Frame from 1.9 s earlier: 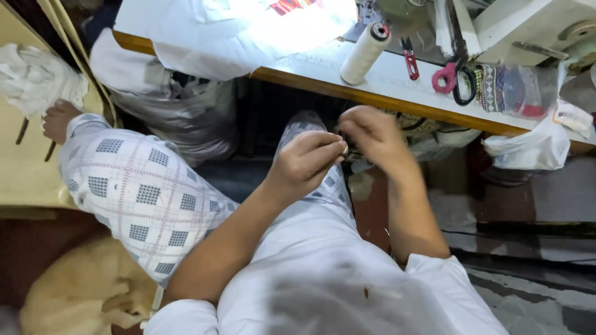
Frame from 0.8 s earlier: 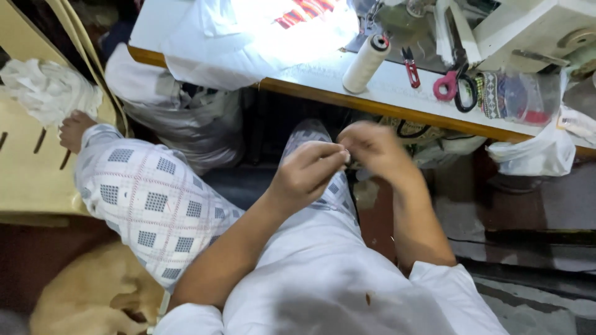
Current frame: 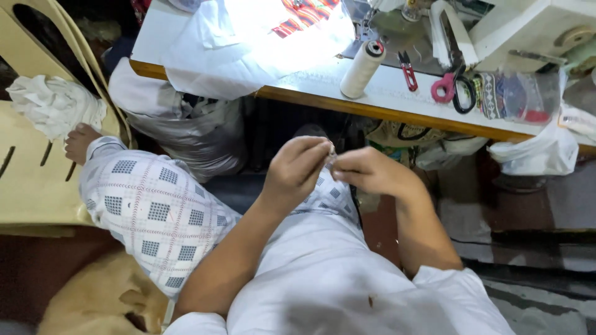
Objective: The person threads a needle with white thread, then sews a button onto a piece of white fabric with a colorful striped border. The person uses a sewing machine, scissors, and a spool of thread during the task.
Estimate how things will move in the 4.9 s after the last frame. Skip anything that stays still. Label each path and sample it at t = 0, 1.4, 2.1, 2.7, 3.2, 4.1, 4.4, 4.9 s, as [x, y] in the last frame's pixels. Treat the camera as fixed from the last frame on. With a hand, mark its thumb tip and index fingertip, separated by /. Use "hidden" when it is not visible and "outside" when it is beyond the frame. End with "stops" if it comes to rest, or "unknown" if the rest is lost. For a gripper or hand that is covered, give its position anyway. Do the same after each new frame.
small metal bobbin with white thread: [331, 149] [330, 147] [332, 147] [344, 156] [336, 148] [352, 152] [333, 139] [354, 102]
left hand: [330, 154]/[334, 145] [328, 152]/[334, 143] [330, 152]/[336, 144] [344, 163]/[348, 154] [331, 155]/[338, 145] [349, 159]/[354, 152] [329, 145]/[336, 135] [349, 104]/[359, 98]
right hand: [336, 174]/[332, 178] [334, 174]/[332, 178] [333, 175]/[339, 177] [350, 135]/[345, 136] [336, 178]/[337, 179] [358, 149]/[355, 157] [352, 173]/[345, 177] [357, 93]/[354, 96]

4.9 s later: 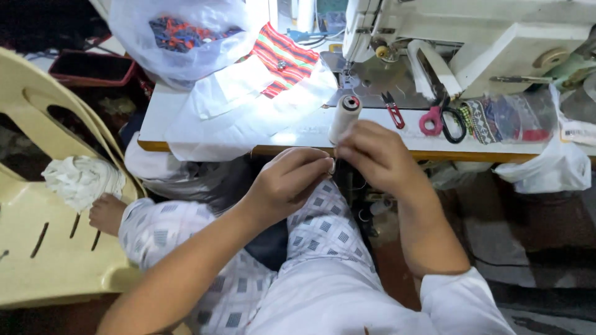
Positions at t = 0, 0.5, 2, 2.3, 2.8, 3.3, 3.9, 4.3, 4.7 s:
small metal bobbin with white thread: [332, 167] [314, 140] [283, 146] [277, 141] [295, 159] [287, 146] [296, 146] [302, 143] [305, 142]
strand of white thread: hidden hidden [303, 174] [304, 177] [312, 168] [320, 149] hidden hidden hidden
left hand: [328, 169]/[335, 163] [312, 146]/[317, 144] [279, 152]/[286, 151] [275, 147]/[279, 145] [290, 164]/[295, 162] [282, 152]/[287, 150] [296, 152]/[300, 150] [301, 145]/[305, 144] [304, 145]/[307, 141]
right hand: [338, 153]/[337, 155] [310, 130]/[309, 133] [302, 148]/[299, 149] [303, 167]/[297, 169] [300, 145]/[299, 150] [292, 180]/[297, 184] [300, 136]/[300, 141] [307, 132]/[308, 138] [306, 131]/[305, 134]

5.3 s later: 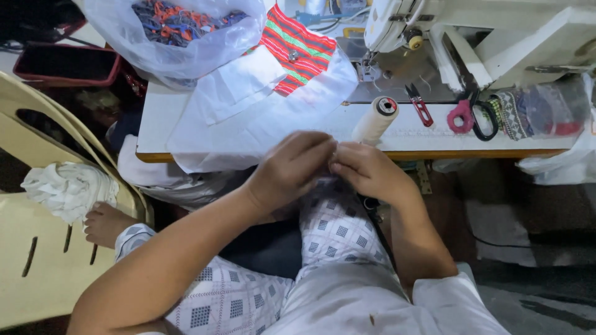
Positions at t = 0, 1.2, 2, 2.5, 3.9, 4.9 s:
small metal bobbin with white thread: [333, 145] [330, 87] [295, 93] [285, 93] [299, 108] [321, 125]
strand of white thread: hidden hidden [410, 92] [359, 167] [351, 169] [355, 175]
left hand: [334, 160]/[338, 145] [329, 93]/[324, 83] [296, 98]/[291, 89] [285, 94]/[281, 86] [300, 113]/[295, 104] [323, 127]/[320, 118]
right hand: [334, 161]/[327, 166] [386, 93]/[376, 87] [559, 125]/[529, 122] [415, 244]/[403, 221] [440, 70]/[441, 72] [382, 172]/[383, 172]

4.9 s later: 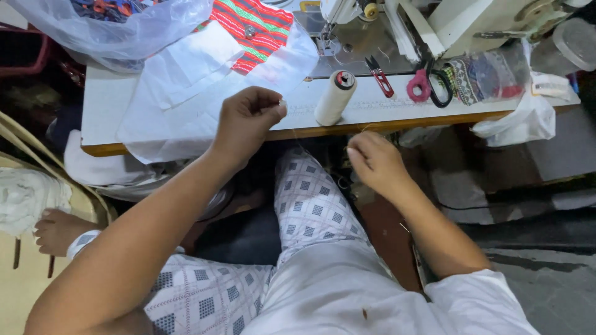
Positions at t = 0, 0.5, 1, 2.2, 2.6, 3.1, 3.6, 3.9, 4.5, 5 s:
small metal bobbin with white thread: [282, 105] [278, 103] [277, 104] [271, 98] [271, 102] [270, 105] [271, 103] [271, 104] [271, 103] [284, 111]
strand of white thread: [321, 154] [291, 143] [291, 147] [339, 165] [385, 168] [296, 151] [293, 152] [298, 156] [375, 176] [301, 148]
left hand: [285, 107]/[281, 98] [278, 107]/[276, 99] [280, 107]/[276, 104] [272, 104]/[272, 96] [271, 105]/[270, 97] [271, 108]/[270, 100] [273, 108]/[271, 104] [274, 108]/[271, 104] [274, 109]/[271, 103] [285, 116]/[285, 107]
right hand: [348, 149]/[348, 149] [356, 104]/[357, 92] [372, 73]/[368, 74] [555, 150]/[560, 140] [509, 141]/[516, 145] [356, 104]/[360, 100] [390, 58]/[386, 55] [462, 21]/[461, 23] [581, 134]/[566, 111] [413, 126]/[422, 109]

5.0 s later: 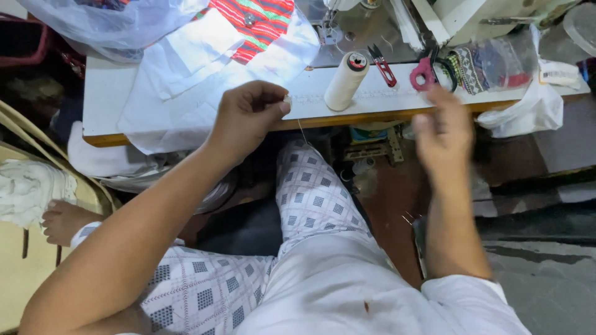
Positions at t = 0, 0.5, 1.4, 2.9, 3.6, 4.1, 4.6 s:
small metal bobbin with white thread: [288, 100] [293, 106] [297, 111] [339, 140] [341, 173] [295, 173] [301, 188]
left hand: [289, 105]/[289, 96] [292, 111]/[294, 100] [297, 117]/[297, 108] [336, 147]/[346, 136] [340, 189]/[341, 174] [299, 188]/[302, 176] [302, 205]/[307, 191]
right hand: [420, 116]/[429, 98] [360, 95]/[365, 83] outside [348, 162]/[336, 165] [335, 171]/[328, 175] [321, 205]/[321, 216] [322, 176]/[316, 181]

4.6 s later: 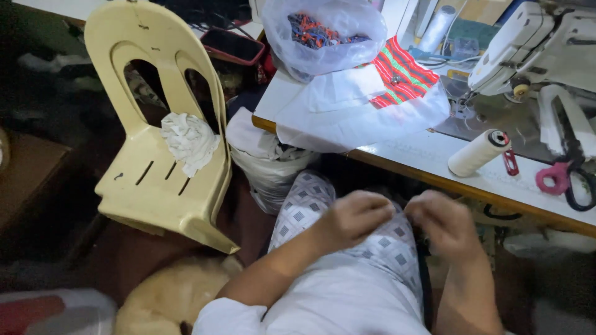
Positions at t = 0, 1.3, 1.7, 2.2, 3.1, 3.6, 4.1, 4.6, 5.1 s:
small metal bobbin with white thread: [392, 207] [380, 209] [384, 207] [402, 241] [388, 217] [385, 215] [378, 204] [384, 189] [396, 149]
left hand: [388, 221]/[396, 213] [379, 227]/[383, 215] [381, 221]/[384, 211] [396, 241]/[398, 231] [384, 227]/[388, 219] [385, 227]/[387, 220] [377, 211]/[379, 204] [380, 194]/[384, 189] [395, 150]/[399, 143]
right hand: [410, 213]/[402, 215] [398, 255]/[389, 254] [398, 245]/[394, 247] [405, 220]/[401, 222] [385, 251]/[386, 257] [408, 248]/[406, 254] [408, 270]/[403, 275] [379, 239]/[384, 242] [422, 195]/[423, 174]

